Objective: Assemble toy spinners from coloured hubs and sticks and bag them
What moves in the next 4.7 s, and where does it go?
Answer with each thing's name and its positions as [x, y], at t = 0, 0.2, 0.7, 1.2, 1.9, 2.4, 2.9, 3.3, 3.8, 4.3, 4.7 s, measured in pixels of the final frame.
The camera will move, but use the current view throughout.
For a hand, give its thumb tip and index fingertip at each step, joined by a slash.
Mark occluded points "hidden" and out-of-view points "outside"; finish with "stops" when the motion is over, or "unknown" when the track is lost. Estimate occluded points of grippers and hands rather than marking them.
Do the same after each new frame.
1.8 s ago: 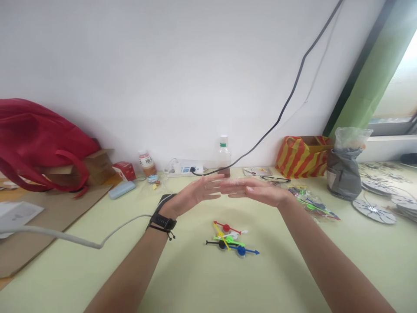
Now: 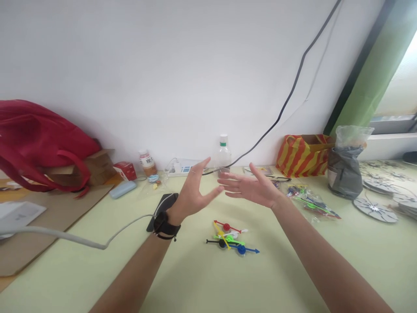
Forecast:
clear plastic zip bag: [218, 178] [222, 181] [218, 182] [210, 183] [212, 184] [217, 190] [221, 192] [221, 192] [223, 193] [222, 195] [213, 190]
red spinner arrow: [226, 227] [226, 227] [226, 227] [227, 228] [232, 202] [242, 165] [229, 189] [230, 184] [228, 188] [219, 202] [205, 202]
left hand: [221, 187]/[214, 160] [233, 212]/[232, 171] [220, 201]/[221, 175] [216, 191]/[209, 175] [213, 192]/[212, 175] [212, 190]/[221, 185] [219, 202]/[227, 187] [218, 198]/[226, 186] [219, 198]/[230, 188] [218, 198]/[227, 188] [213, 191]/[219, 180]
right hand: [248, 162]/[221, 176] [240, 165]/[215, 181] [226, 178]/[225, 187] [233, 237]/[238, 236] [241, 200]/[237, 204] [251, 160]/[250, 162] [235, 180]/[233, 177] [236, 176]/[236, 179] [236, 180]/[232, 183] [234, 182]/[231, 182] [224, 219]/[221, 219]

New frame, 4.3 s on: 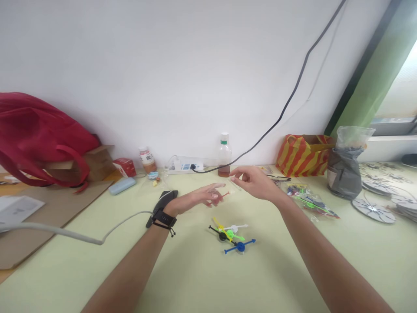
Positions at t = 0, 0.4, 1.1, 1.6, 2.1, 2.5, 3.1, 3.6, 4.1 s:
clear plastic zip bag: [222, 192] [213, 188] [216, 189] [219, 192] [219, 192] [217, 193] [217, 193] [217, 194] [219, 197]
red spinner arrow: [220, 198] [205, 199] [207, 199] [215, 202] [215, 200] [216, 202] [218, 197] [218, 197] hidden
yellow spinner arrow: [221, 228] [221, 228] [236, 170] [224, 187] [220, 192] [221, 193] [220, 192] [221, 192] [224, 197]
left hand: [219, 195]/[228, 185] [214, 188]/[219, 178] [213, 191]/[219, 179] [222, 192]/[228, 178] [220, 190]/[226, 177] [212, 178]/[229, 185] [222, 199]/[218, 186] [224, 203]/[222, 192] [225, 202]/[226, 192]
right hand: [235, 180]/[232, 180] [223, 216]/[221, 216] [245, 165]/[244, 165] [228, 179]/[227, 180] [229, 171]/[226, 180] [232, 181]/[232, 181] [233, 223]/[232, 220] [230, 226]/[226, 229] [231, 186]/[229, 185]

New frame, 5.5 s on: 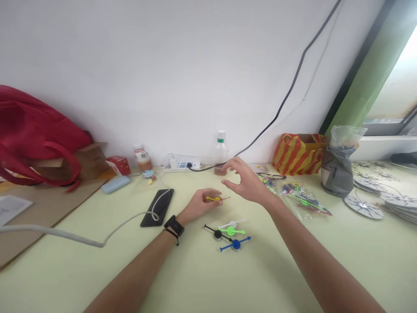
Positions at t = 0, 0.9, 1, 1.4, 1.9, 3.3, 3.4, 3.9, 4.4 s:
clear plastic zip bag: [217, 197] [212, 193] [211, 191] [212, 194] [213, 197] [214, 196] [214, 197] [210, 190] [214, 196]
red spinner arrow: [220, 200] [215, 195] [215, 195] [215, 198] [216, 200] hidden hidden [215, 192] [218, 199]
yellow spinner arrow: [216, 199] [211, 195] [210, 194] [210, 197] [212, 200] [213, 201] [213, 201] [208, 193] [212, 199]
green spinner arrow: [231, 230] [235, 233] [236, 230] [236, 220] [225, 179] [216, 199] [215, 199] [210, 191] [214, 197]
white spinner arrow: [233, 224] [233, 224] [233, 224] [233, 224] [233, 224] [233, 224] [233, 224] [233, 224] [234, 197]
right hand: [226, 180]/[225, 175] [233, 234]/[227, 231] [234, 231]/[228, 231] [238, 213]/[230, 218] [238, 179]/[235, 179] [221, 178]/[224, 188] [220, 183]/[224, 191] [234, 187]/[231, 185] [235, 197]/[232, 196]

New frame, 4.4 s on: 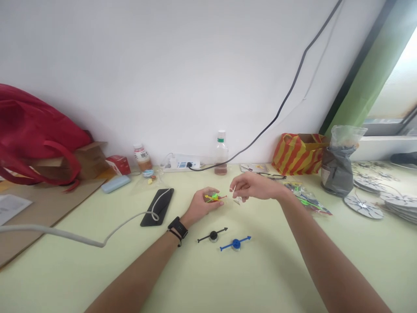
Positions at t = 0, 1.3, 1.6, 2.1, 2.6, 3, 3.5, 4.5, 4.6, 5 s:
clear plastic zip bag: [214, 196] [217, 196] [218, 198] [217, 197] [217, 196] [223, 199] [214, 192] [216, 198] stops
yellow spinner arrow: [212, 198] [215, 201] [216, 202] [215, 201] [215, 201] [222, 201] [219, 202] [214, 203] stops
green spinner arrow: [215, 197] [218, 198] [219, 199] [219, 199] [218, 198] [223, 199] [221, 200] [217, 200] stops
white spinner arrow: [235, 197] [225, 190] [229, 195] [227, 192] [218, 193] [225, 195] [223, 195] [219, 196] [220, 196] hidden
black spinner arrow: [214, 236] [214, 236] [214, 236] [214, 236] [214, 236] [214, 236] [214, 236] [223, 175] [218, 179] [213, 196]
left hand: [225, 204]/[221, 193] [225, 204]/[221, 200] [226, 206]/[222, 200] [226, 206]/[224, 198] [226, 202]/[224, 195] [228, 208]/[225, 192] [221, 200]/[220, 195] [227, 206]/[225, 196] [227, 206]/[225, 197] [226, 205]/[222, 202]
right hand: [236, 197]/[233, 196] [237, 179]/[228, 183] [243, 187]/[233, 192] [241, 186]/[233, 191] [236, 185]/[226, 187] [237, 188]/[236, 197] [215, 232]/[212, 228] [227, 165]/[228, 166] [222, 170]/[225, 171] [216, 184]/[219, 188]

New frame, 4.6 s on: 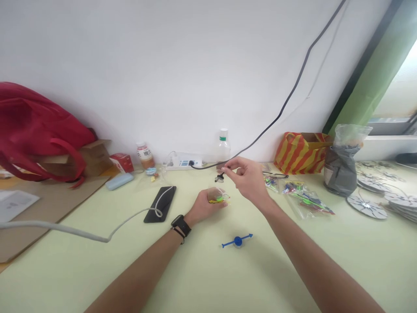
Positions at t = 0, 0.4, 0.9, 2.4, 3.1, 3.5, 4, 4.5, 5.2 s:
black spinner arrow: [220, 177] [215, 193] [211, 192] [218, 191] [213, 194] stops
blue spinner arrow: [238, 241] [238, 241] [238, 241] [228, 192] [225, 191] [226, 192] [223, 190] [225, 195] [229, 191]
left hand: [228, 204]/[226, 195] [227, 203]/[223, 200] [225, 199]/[222, 188] [224, 188]/[225, 179] [221, 180]/[218, 183] [219, 177]/[216, 182] [218, 175]/[215, 181] [218, 174]/[213, 181] [217, 170]/[214, 177]
right hand: [224, 168]/[226, 169] [217, 182]/[220, 186] [229, 241]/[222, 232] [231, 184]/[229, 182] [225, 193]/[222, 191] [225, 185]/[224, 186] [223, 186]/[221, 184] [222, 190]/[216, 186] [224, 181]/[222, 180]

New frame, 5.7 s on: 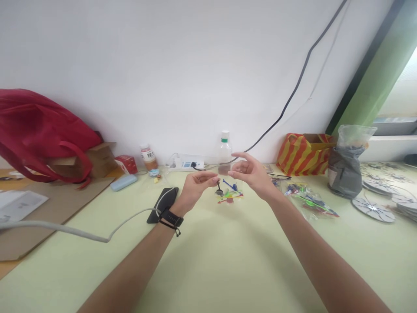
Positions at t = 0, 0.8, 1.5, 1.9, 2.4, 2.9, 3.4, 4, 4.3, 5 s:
clear plastic zip bag: [228, 189] [226, 225] [228, 226] [224, 223] [220, 230] stops
red spinner arrow: [230, 200] [226, 238] [227, 238] [222, 234] [218, 247] stops
yellow spinner arrow: [226, 197] [226, 233] [227, 233] [223, 231] [219, 240] stops
green spinner arrow: [229, 195] [228, 231] [228, 231] [223, 228] [220, 236] stops
black spinner arrow: [220, 191] [221, 225] [221, 226] [216, 222] [213, 226] stops
blue spinner arrow: [235, 187] [236, 223] [237, 222] [235, 222] [233, 228] stops
left hand: [219, 180]/[218, 175] [225, 208]/[224, 208] [221, 206]/[220, 208] [216, 201]/[214, 203] [215, 202]/[213, 204] [210, 201]/[213, 200] [214, 203]/[212, 200] [214, 207]/[213, 204] stops
right hand: [230, 174]/[231, 159] [221, 217]/[225, 209] [230, 213]/[231, 214] [236, 212]/[235, 214] [237, 211]/[236, 207] [240, 201]/[236, 203] [234, 205]/[235, 202] [236, 205]/[235, 205] [233, 205]/[232, 205] [233, 205]/[231, 206]

